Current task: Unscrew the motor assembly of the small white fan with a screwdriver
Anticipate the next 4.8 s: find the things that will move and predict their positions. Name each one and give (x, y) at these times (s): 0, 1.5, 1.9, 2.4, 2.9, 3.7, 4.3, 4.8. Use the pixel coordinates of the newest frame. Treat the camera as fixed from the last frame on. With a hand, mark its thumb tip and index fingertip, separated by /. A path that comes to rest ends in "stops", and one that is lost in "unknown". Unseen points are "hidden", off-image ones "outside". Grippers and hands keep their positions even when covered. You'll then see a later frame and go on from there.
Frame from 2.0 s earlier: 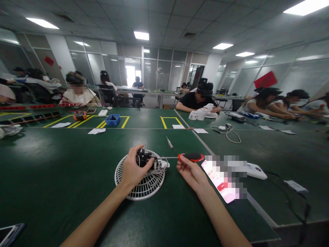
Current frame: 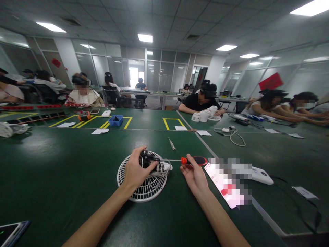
right hand: (186, 154)/(188, 158) (186, 155)/(191, 156) (187, 155)/(191, 154) (185, 158)/(191, 155) (187, 154)/(190, 156) (186, 156)/(191, 156) (185, 157)/(191, 156) (186, 161)/(193, 154)

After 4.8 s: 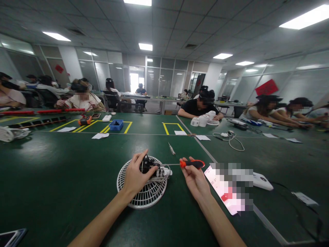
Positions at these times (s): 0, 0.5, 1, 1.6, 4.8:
red and black screwdriver: (184, 165) (184, 166) (188, 166) (185, 172) hidden
right hand: (185, 166)/(192, 159) (183, 160)/(189, 161) (189, 160)/(193, 163) (179, 170)/(182, 158) (189, 169)/(185, 169)

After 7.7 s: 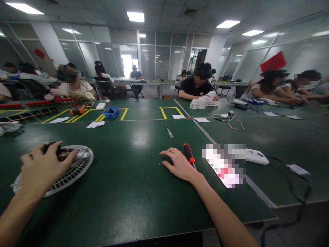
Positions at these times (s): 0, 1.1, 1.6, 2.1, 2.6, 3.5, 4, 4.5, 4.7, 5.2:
small white fan with black motor: (59, 167) (146, 151) stops
red and black screwdriver: (191, 158) (191, 158) (191, 158) (191, 158) (191, 158) (188, 150) (183, 156) (179, 149) (180, 147) (176, 149)
left hand: (80, 147)/(66, 141) (158, 151)/(153, 129) (159, 164)/(164, 153) (159, 166)/(165, 159) (159, 165)/(163, 162) (153, 160)/(153, 161) (153, 158)/(152, 162) (149, 157)/(153, 158) (147, 156)/(151, 158) (144, 156)/(149, 159)
right hand: (164, 161)/(160, 155) (164, 162)/(168, 164) (160, 165)/(164, 168) (160, 167)/(161, 167) (158, 168)/(162, 166) (184, 149)/(188, 143) (177, 148)/(181, 141) (180, 141)/(184, 142) (182, 140)/(186, 142) (178, 142)/(181, 145)

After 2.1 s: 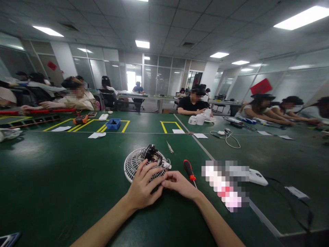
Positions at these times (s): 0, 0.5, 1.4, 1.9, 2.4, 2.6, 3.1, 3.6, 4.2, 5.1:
red and black screwdriver: (191, 175) (191, 175) (187, 166) (183, 173) (180, 166) (181, 164) (177, 166) (178, 165) stops
left hand: (160, 183)/(167, 177) (160, 182)/(164, 180) (155, 176)/(154, 178) (155, 175)/(153, 179) (151, 173)/(155, 174) (148, 172)/(153, 174) (146, 172)/(150, 175) (147, 173)/(151, 175) stops
right hand: (161, 184)/(161, 184) (160, 185)/(163, 184) (184, 166)/(187, 159) (177, 164)/(181, 157) (181, 158)/(184, 159) (183, 157)/(186, 159) (179, 159)/(182, 161) (181, 158)/(184, 161) stops

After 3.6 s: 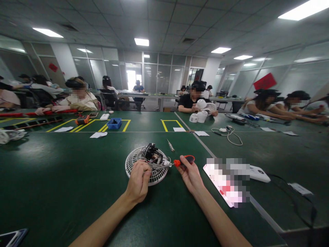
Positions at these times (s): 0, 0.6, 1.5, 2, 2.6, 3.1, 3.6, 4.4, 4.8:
left hand: (147, 171)/(151, 173) (148, 170)/(151, 170) (148, 171)/(152, 172) (148, 169)/(151, 170) (145, 164)/(147, 166) (148, 163)/(149, 163) (148, 163)/(150, 164) (150, 167)/(151, 166) (149, 167)/(146, 156)
right hand: (181, 156)/(184, 158) (181, 156)/(184, 158) (181, 155)/(185, 157) (183, 155)/(187, 155) (182, 159)/(185, 154) (182, 159)/(186, 155) (182, 157)/(184, 157) (184, 159)/(187, 155) (187, 157)/(191, 157)

